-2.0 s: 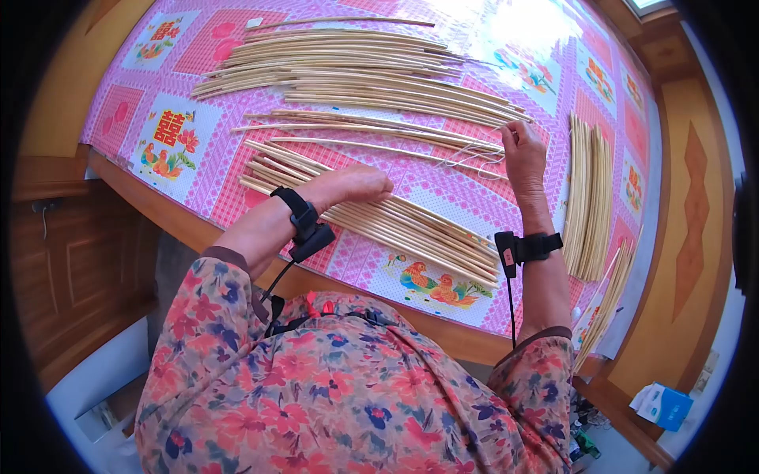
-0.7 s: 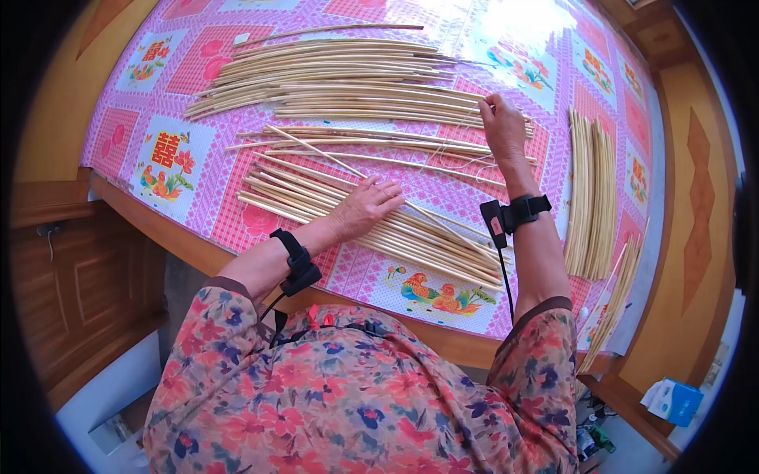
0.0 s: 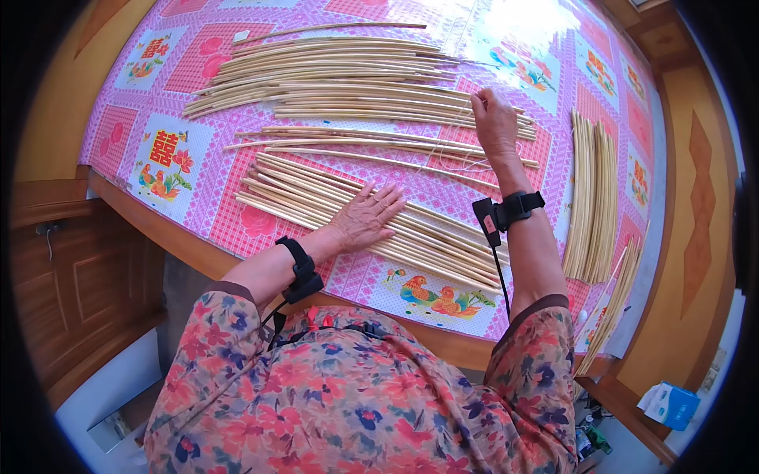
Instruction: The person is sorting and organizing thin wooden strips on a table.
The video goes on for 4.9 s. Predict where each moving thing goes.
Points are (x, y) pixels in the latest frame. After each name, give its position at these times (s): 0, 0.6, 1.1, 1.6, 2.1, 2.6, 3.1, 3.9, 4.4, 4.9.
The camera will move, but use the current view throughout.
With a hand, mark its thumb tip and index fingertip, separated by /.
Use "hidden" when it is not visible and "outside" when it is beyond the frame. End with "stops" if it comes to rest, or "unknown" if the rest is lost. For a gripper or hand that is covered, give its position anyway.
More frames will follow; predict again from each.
white string: (451, 142) (449, 143) (452, 146) (453, 146) (450, 142) (443, 137) (475, 165) (455, 173) (481, 173) (516, 209)
right hand: (473, 94)/(479, 97) (475, 93)/(482, 97) (478, 95)/(484, 97) (475, 106)/(480, 108) (479, 95)/(483, 97) (465, 84)/(471, 87) (473, 184)/(475, 185) (451, 210)/(453, 210) (484, 218)/(488, 220) (557, 266)/(561, 264)

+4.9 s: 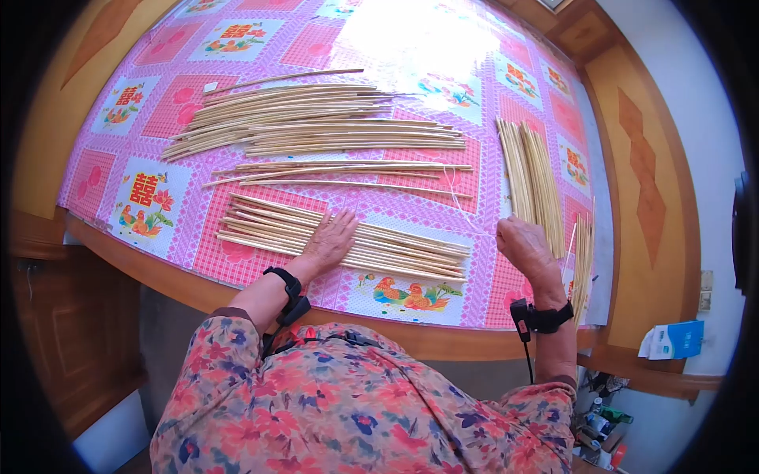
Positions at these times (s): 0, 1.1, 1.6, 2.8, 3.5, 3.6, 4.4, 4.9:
white string: (454, 196) (453, 229) (391, 216) stops
thin wooden strip: (330, 169) (330, 169) (330, 169) (329, 167) (312, 177) stops
thin wooden strip: hidden hidden hidden (354, 161) (332, 162) (335, 159) (329, 167) (326, 165)
right hand: (501, 232)/(504, 230) (513, 168)/(515, 172) (401, 201)/(400, 200) (421, 166)/(417, 163) (406, 165)/(408, 163) (409, 167)/(412, 165) (448, 192)/(453, 199) (418, 184)/(420, 180)

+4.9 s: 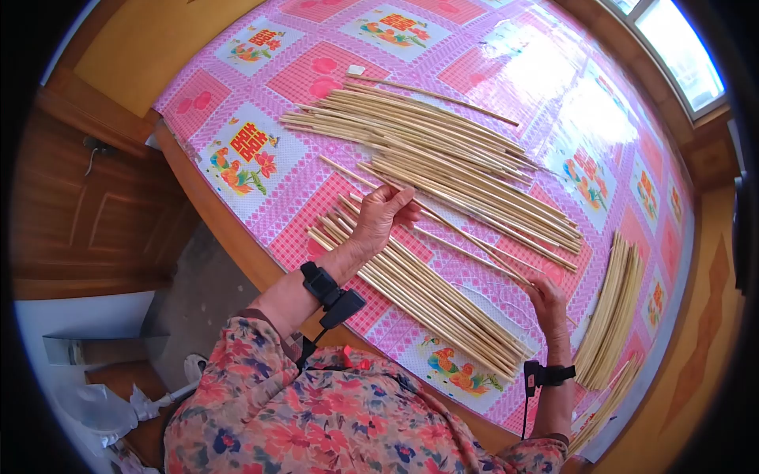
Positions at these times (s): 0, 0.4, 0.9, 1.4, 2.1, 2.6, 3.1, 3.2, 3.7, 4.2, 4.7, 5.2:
thin wooden strip: (431, 217) (431, 217) (431, 217) (431, 217) (431, 217) (431, 217) (431, 217) (431, 217) (431, 217) (439, 222) (448, 211) (440, 220)
thin wooden strip: (457, 230) (459, 244) (472, 253) (464, 253) (446, 243) (439, 238) (440, 239) (439, 240) (440, 242) (456, 248) (443, 233) (452, 222)
thin wooden strip: (474, 211) (474, 211) (474, 211) (474, 211) (469, 212) (469, 212) (470, 212) (469, 213) (472, 217) (475, 230) (474, 219) (474, 219)
left hand: (406, 186)/(407, 194) (379, 179)/(400, 186) (380, 186)/(386, 186) (443, 240)/(451, 238) (446, 237)/(451, 238) (445, 236)/(450, 239) (449, 237)/(453, 240) (448, 237)/(452, 241) (446, 239)/(450, 243) (445, 240)/(450, 246) (440, 224)/(446, 229) (423, 205)/(434, 217)
right hand: (528, 283)/(531, 279) (510, 286)/(511, 282) (505, 278)/(508, 273) (489, 268)/(490, 266) (525, 243)/(522, 239) (515, 238)/(514, 237) (511, 232)/(514, 228) (510, 233)/(513, 230) (516, 234)/(518, 232) (493, 248)/(495, 246) (516, 253)/(518, 245) (527, 249)/(528, 242)

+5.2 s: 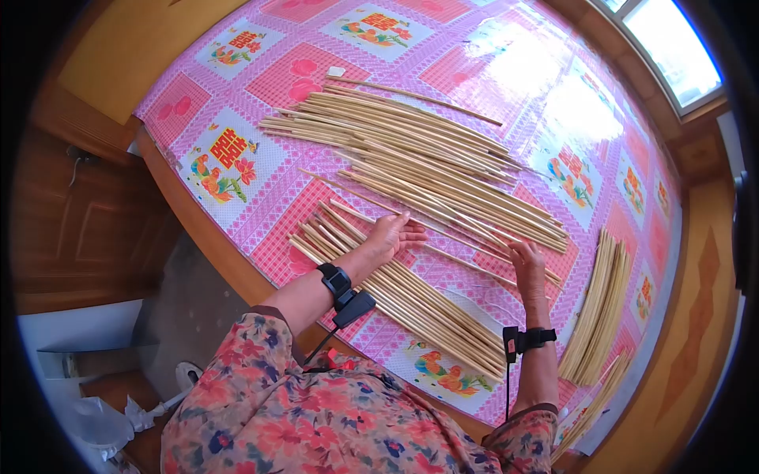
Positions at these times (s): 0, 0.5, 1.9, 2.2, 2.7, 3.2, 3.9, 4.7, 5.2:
thin wooden strip: (421, 223) (425, 225) (397, 243) (412, 236) (412, 252) (395, 256) (370, 246) (408, 238) (414, 245)
thin wooden strip: (433, 226) (451, 235) (445, 232) stops
thin wooden strip: hidden hidden (453, 209) (455, 227) (433, 302) (425, 329) (406, 304) (679, 397) (457, 326)
left hand: (403, 210)/(414, 221) (416, 211)/(423, 214) (410, 239)/(417, 249) (419, 230)/(430, 228) (427, 290)/(438, 294) (401, 314)/(415, 316) (369, 276)/(382, 277) (416, 292)/(434, 285) (423, 314)/(444, 294)
right hand: (510, 250)/(511, 244) (492, 257)/(491, 250) (488, 223)/(488, 221) (476, 243)/(477, 236) (476, 332)/(473, 324) (464, 346)/(465, 337) (399, 300)/(408, 291) (668, 374)/(672, 367) (494, 340)/(480, 334)

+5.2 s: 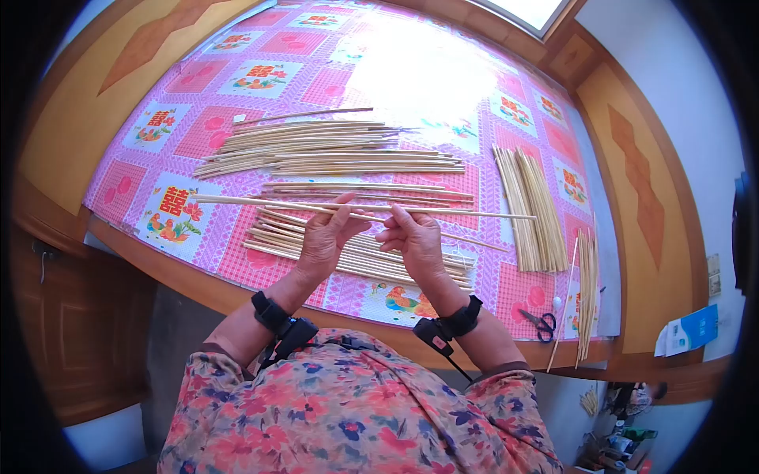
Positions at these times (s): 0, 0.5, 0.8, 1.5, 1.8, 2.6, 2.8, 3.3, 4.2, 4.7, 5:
thin wooden strip: (338, 210) (324, 219) (354, 225) (333, 230) (333, 230) (339, 224) (344, 226) (357, 225) stops
thin wooden strip: (374, 207) (343, 214) (365, 223) (345, 223) (347, 226) (351, 225) (356, 225) (370, 225) stops
left hand: (344, 206)/(354, 192) (321, 210)/(328, 207) (325, 215)/(331, 214) (323, 214)/(330, 212) (324, 214)/(335, 217) (275, 197)/(289, 200) (275, 198)/(286, 203) (275, 198)/(283, 198) (315, 204)/(321, 206) (344, 213)/(348, 218) (344, 213)/(350, 217)
right hand: (404, 204)/(395, 209) (389, 250)/(373, 257) (436, 227)/(423, 220) (440, 231)/(430, 231) (452, 234)/(442, 234) (467, 242)/(459, 242) (462, 238)/(456, 237) (445, 236)/(442, 235) (442, 240)/(441, 239) stops

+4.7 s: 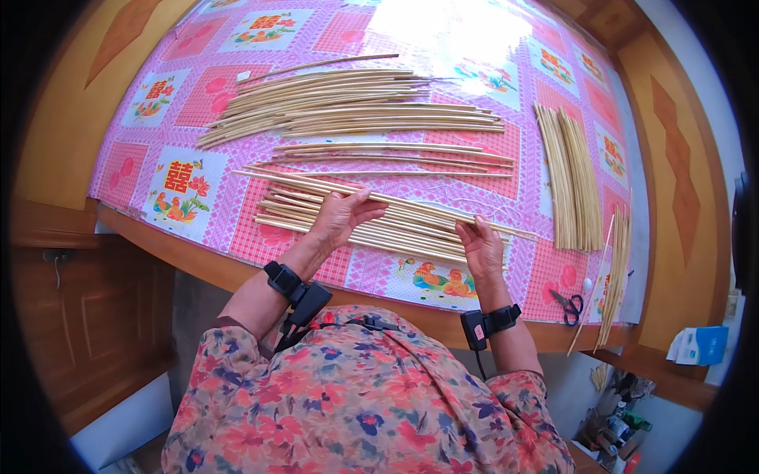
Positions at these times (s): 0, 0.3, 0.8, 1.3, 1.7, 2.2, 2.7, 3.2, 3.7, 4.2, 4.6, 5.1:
thin wooden strip: (394, 173) (394, 173) (394, 173) (394, 173) (394, 173) (399, 164) (395, 141) stops
thin wooden strip: (385, 201) (389, 202) (392, 205) (388, 199) (384, 189) (398, 177) (391, 185) (389, 197) (387, 197) (393, 201) (384, 199) (385, 198)
thin wooden strip: (389, 156) (389, 156) (389, 156) (389, 156) (389, 156) (390, 158) (384, 137) stops
thin wooden strip: (395, 200) (397, 201) (399, 204) (392, 197) (389, 188) (405, 177) (398, 184) (395, 195) (393, 195) (401, 200) (389, 196) (388, 195)
left hand: (367, 186)/(372, 191) (367, 186)/(374, 190) (374, 191)/(380, 195) (369, 184)/(376, 191) (363, 214)/(365, 207) (366, 178)/(371, 169) (344, 200)/(346, 190) (371, 223)/(381, 201) stops
right hand: (478, 217)/(477, 213) (480, 221)/(476, 217) (418, 213)/(415, 200) (409, 204)/(405, 194) (413, 198)/(411, 191) (423, 187)/(421, 179) (412, 191)/(410, 184) (407, 201)/(403, 196) (403, 202)/(401, 195) (404, 201)/(402, 195) (397, 201)/(394, 193) (399, 201)/(395, 192)

